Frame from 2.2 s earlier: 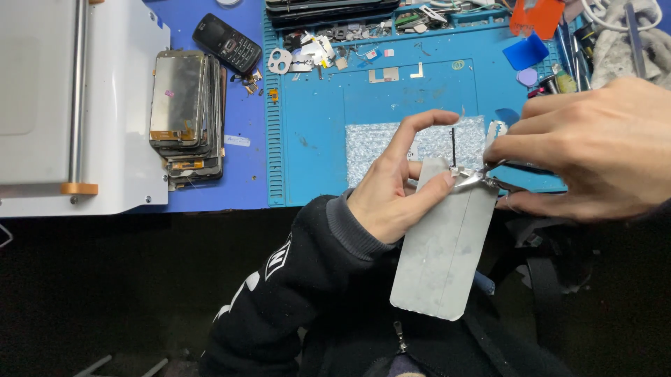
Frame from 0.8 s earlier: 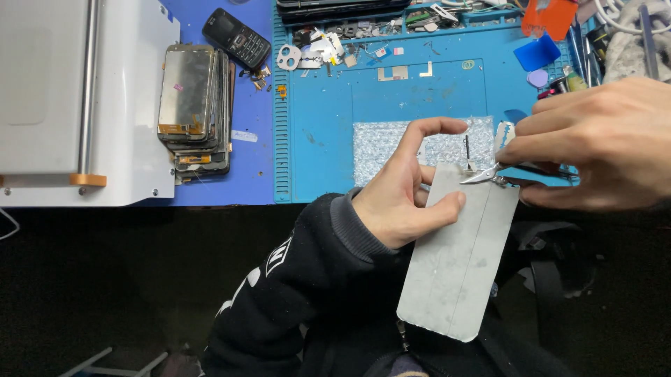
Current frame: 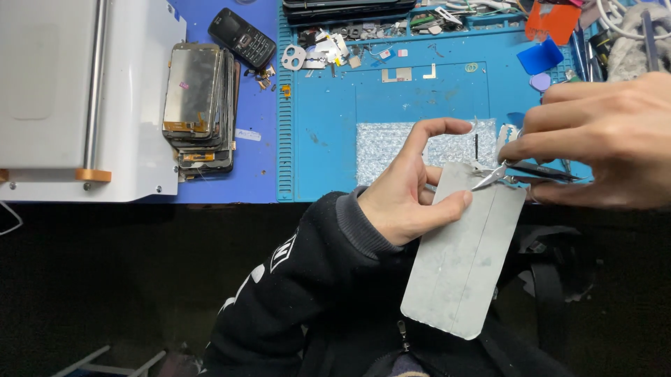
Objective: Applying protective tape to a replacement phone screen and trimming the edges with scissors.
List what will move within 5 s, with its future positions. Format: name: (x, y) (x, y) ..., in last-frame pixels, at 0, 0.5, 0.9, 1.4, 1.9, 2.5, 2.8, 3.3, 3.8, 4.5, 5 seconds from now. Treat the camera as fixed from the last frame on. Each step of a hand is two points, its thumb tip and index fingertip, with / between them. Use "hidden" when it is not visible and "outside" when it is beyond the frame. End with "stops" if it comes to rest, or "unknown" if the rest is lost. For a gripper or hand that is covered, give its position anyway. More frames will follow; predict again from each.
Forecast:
small metal scissors: (505, 175) (507, 183) (509, 186) (528, 170) (510, 185) (506, 190) (515, 188) (503, 188) (508, 184) (502, 187) (498, 186)
left hand: (465, 199)/(464, 129) (470, 198)/(458, 154) (471, 202)/(458, 158) (469, 191)/(468, 136) (468, 194)/(454, 133) (479, 209)/(459, 164) (477, 210)/(459, 164) (481, 214)/(465, 166) (478, 212)/(461, 165) (485, 219)/(470, 171) (488, 217)/(473, 169)
right hand: (543, 194)/(501, 154) (524, 212)/(505, 163) (523, 216)/(506, 158) (547, 206)/(531, 154) (529, 216)/(516, 163) (525, 223)/(510, 174) (535, 218)/(523, 171) (522, 221)/(515, 178) (527, 218)/(517, 177) (524, 218)/(511, 174) (523, 216)/(509, 176)

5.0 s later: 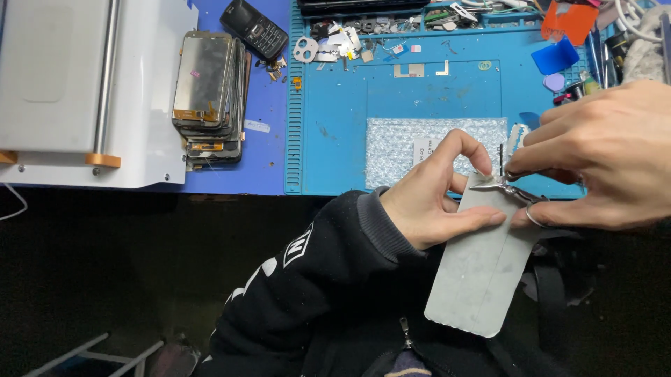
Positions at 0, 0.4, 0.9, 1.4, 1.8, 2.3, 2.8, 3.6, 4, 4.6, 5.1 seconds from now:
phone screen covered with gray tape: (483, 257) (478, 254) (483, 257) (459, 243) (458, 244) (462, 253) (460, 261) (448, 270) (450, 262) (455, 211) (434, 179)
small metal scissors: (507, 187) (511, 184) (515, 187) (526, 172) (521, 180) (525, 185) (504, 197) (518, 203) (530, 194) (523, 133) (546, 139)
small white tape scrap: hidden hidden hidden hidden hidden hidden hidden (495, 191) (492, 212) (486, 263) (508, 253)
left hand: (499, 218)/(484, 169) (492, 216)/(479, 166) (502, 222)/(493, 152) (483, 216)/(473, 156) (482, 214)/(462, 151) (483, 225)/(463, 168) (489, 236)/(479, 181) (478, 249)/(482, 189) (473, 238)/(479, 167) (454, 248)/(484, 232) (458, 228)/(490, 242)
right hand: (532, 219)/(519, 179) (539, 217)/(525, 176) (533, 221)/(523, 184) (540, 215)/(530, 173) (538, 217)/(528, 173) (541, 223)/(536, 182) (524, 231)/(508, 186) (543, 238)/(507, 190) (554, 234)/(526, 189) (541, 157)/(545, 116) (508, 190)/(490, 186)

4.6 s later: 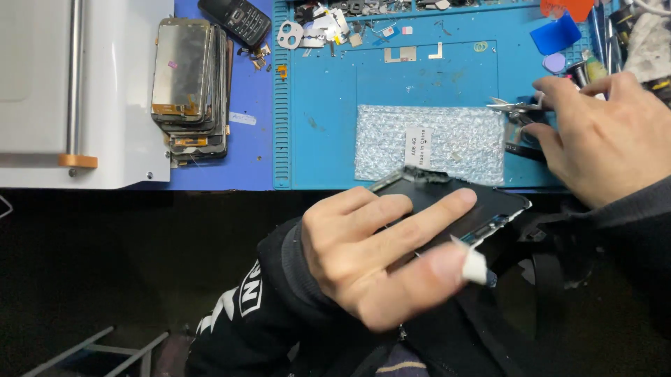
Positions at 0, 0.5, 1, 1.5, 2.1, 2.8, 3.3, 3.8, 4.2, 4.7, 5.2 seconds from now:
phone screen covered with gray tape: (440, 209) (421, 167) (411, 154) (423, 154) (423, 154) (423, 154) (423, 154) (423, 154) (425, 149) (434, 133) (430, 143)
small metal scissors: (519, 109) (541, 109) stops
small white tape scrap: (475, 266) (500, 251) hidden hidden hidden hidden hidden hidden hidden hidden hidden
left hand: (441, 248)/(472, 233) (447, 221)/(480, 241) (398, 253)/(381, 261) (414, 246)/(433, 231) (391, 245)/(391, 229) (391, 237)/(388, 224) (422, 263)/(438, 253) (428, 210)/(437, 105) (426, 193)/(426, 132) (402, 151)/(396, 123) (422, 190)/(455, 106)
right hand: (539, 134)/(543, 88) (502, 173)/(484, 169) (472, 163)/(467, 157) (479, 246)/(469, 237) (458, 250)/(450, 247) (519, 252)/(524, 250) unknown

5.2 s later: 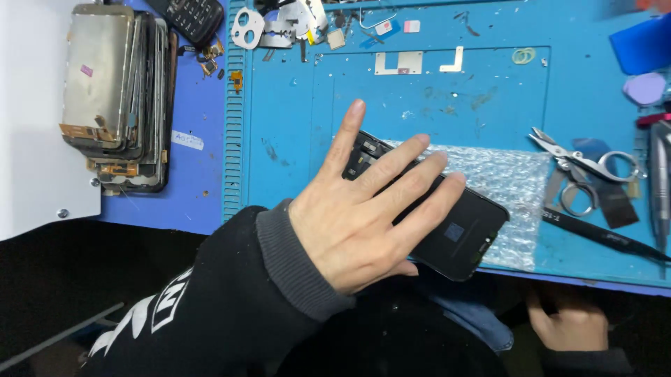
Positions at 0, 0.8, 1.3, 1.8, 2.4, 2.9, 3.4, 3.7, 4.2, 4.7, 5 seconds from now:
phone screen covered with gray tape: (430, 207) (418, 275) (414, 249) (436, 221) (431, 209) stops
flat white pry tool with holes: (247, 28) (247, 28) (247, 28) (247, 28) (247, 28) (247, 28) (247, 28) (247, 28) (275, 92) (345, 252) (413, 298)
left hand: (410, 270)/(463, 175) outside/(470, 184) outside/(241, 163) (334, 259)/(317, 218) (320, 231)/(312, 215) (324, 231)/(315, 216) (321, 241)/(314, 224) (250, 139)/(252, 112) (250, 32)/(248, 28) (275, 254)/(280, 219) (336, 355)/(355, 350)
right hand: (532, 296)/(545, 275) (547, 331)/(607, 267) (440, 337)/(510, 201) (451, 274)/(458, 185) outside outside outside outside outside (581, 281)/(587, 233) (467, 305)/(466, 260)

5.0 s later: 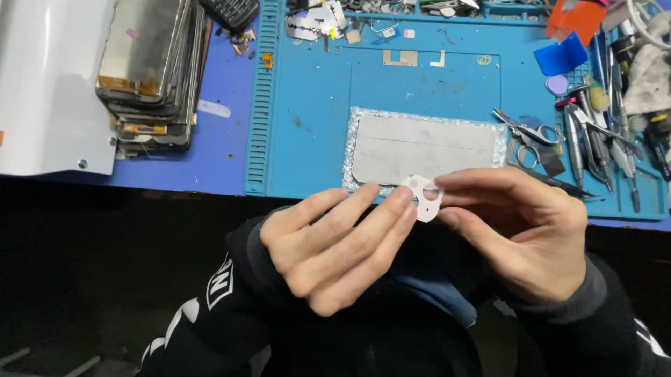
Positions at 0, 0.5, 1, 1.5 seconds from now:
flat white pry tool with holes: (423, 197) (426, 254) (475, 233) (480, 153)
left hand: (388, 215)/(406, 202) (386, 246)/(401, 242) (406, 233)/(410, 214) (426, 189)/(436, 168)
right hand: (451, 213)/(449, 181) (452, 245)/(443, 228) (515, 245)/(498, 213) (520, 174)/(484, 152)

